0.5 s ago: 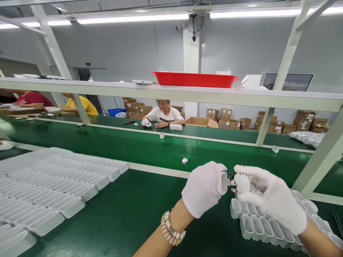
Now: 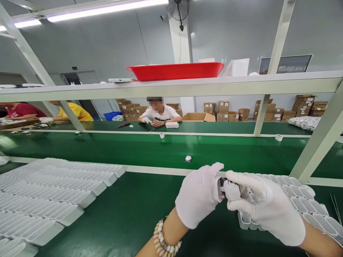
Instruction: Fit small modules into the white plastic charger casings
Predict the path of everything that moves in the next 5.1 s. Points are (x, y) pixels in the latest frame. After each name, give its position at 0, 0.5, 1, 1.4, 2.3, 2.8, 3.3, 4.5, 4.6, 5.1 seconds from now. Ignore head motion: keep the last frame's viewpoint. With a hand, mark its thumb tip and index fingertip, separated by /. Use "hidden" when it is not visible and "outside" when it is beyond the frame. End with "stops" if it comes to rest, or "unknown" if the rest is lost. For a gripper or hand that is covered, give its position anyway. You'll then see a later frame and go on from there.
white plastic charger casing: (219, 188) (219, 189) (220, 190) (221, 191) (223, 194) (227, 178) hidden (268, 163) stops
white plastic charger casing: (230, 201) (230, 201) (230, 201) (230, 201) (230, 201) (230, 201) (232, 194) (218, 181) (220, 184) (225, 191)
small white module with wires: (188, 158) (188, 158) (188, 158) (188, 158) (188, 158) (188, 158) (188, 158) (245, 175) (244, 178) (237, 193)
left hand: (218, 181)/(220, 167) (217, 181)/(220, 165) (217, 181)/(222, 166) (218, 182)/(223, 167) (233, 205)/(229, 189) (235, 202)/(226, 170) (236, 214)/(231, 189) (219, 190)/(220, 174) (219, 193)/(223, 178) (227, 196)/(236, 180)
right hand: (227, 199)/(223, 197) (225, 198)/(228, 202) (226, 199)/(226, 204) (225, 199)/(222, 202) (227, 195)/(226, 205) (229, 175)/(225, 171) unknown

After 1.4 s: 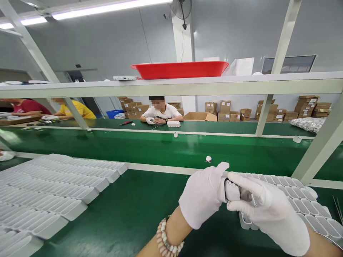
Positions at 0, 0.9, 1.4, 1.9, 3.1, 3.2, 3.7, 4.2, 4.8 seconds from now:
white plastic charger casing: (224, 190) (226, 193) (230, 177) hidden (271, 163) stops
white plastic charger casing: (232, 200) (232, 200) (232, 200) (233, 194) (221, 180) (223, 183) (229, 190) (228, 190) (232, 191)
small white module with wires: (208, 159) (208, 159) (208, 159) (208, 159) (246, 178) (248, 181) (251, 193) stops
left hand: (222, 181)/(226, 166) (235, 204)/(232, 188) (238, 202)/(228, 170) (237, 214)/(232, 189) (222, 189)/(223, 173) (222, 192)/(226, 177) (230, 196)/(239, 180) (228, 193)/(238, 178) (231, 196)/(239, 179)
right hand: (228, 199)/(225, 201) (230, 195)/(229, 204) (231, 174)/(228, 170) unknown

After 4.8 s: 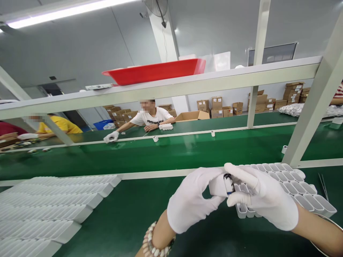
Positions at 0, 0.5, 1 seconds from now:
white plastic charger casing: (220, 186) (226, 190) (226, 190)
left hand: (220, 190)/(225, 173) (237, 201)/(231, 171) (233, 196)/(230, 189)
right hand: (229, 199)/(221, 173) (230, 188)/(226, 195) unknown

